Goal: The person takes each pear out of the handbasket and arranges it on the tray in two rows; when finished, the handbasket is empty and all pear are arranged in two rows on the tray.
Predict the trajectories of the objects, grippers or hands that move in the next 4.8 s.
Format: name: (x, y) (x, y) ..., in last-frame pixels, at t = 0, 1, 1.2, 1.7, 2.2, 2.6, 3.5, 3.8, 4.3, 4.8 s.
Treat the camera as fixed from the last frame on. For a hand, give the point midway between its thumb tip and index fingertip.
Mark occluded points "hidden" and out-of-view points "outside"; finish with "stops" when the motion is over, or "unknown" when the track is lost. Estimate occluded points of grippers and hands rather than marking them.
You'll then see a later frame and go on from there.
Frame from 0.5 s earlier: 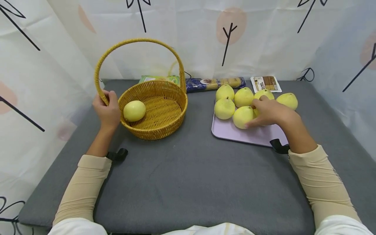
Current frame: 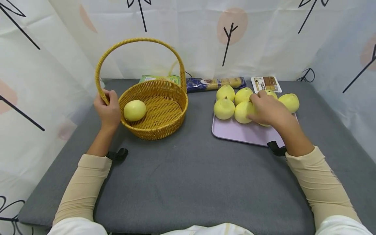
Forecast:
yellow-green pear: (135, 110) (135, 110) (132, 110) (135, 111) (140, 108) (145, 104) (189, 105) (208, 110) (258, 107) (295, 98)
right hand: (249, 109) (131, 112) (128, 113) (129, 111) (134, 109) (140, 103) (187, 101) (207, 107) (257, 101) (290, 95)

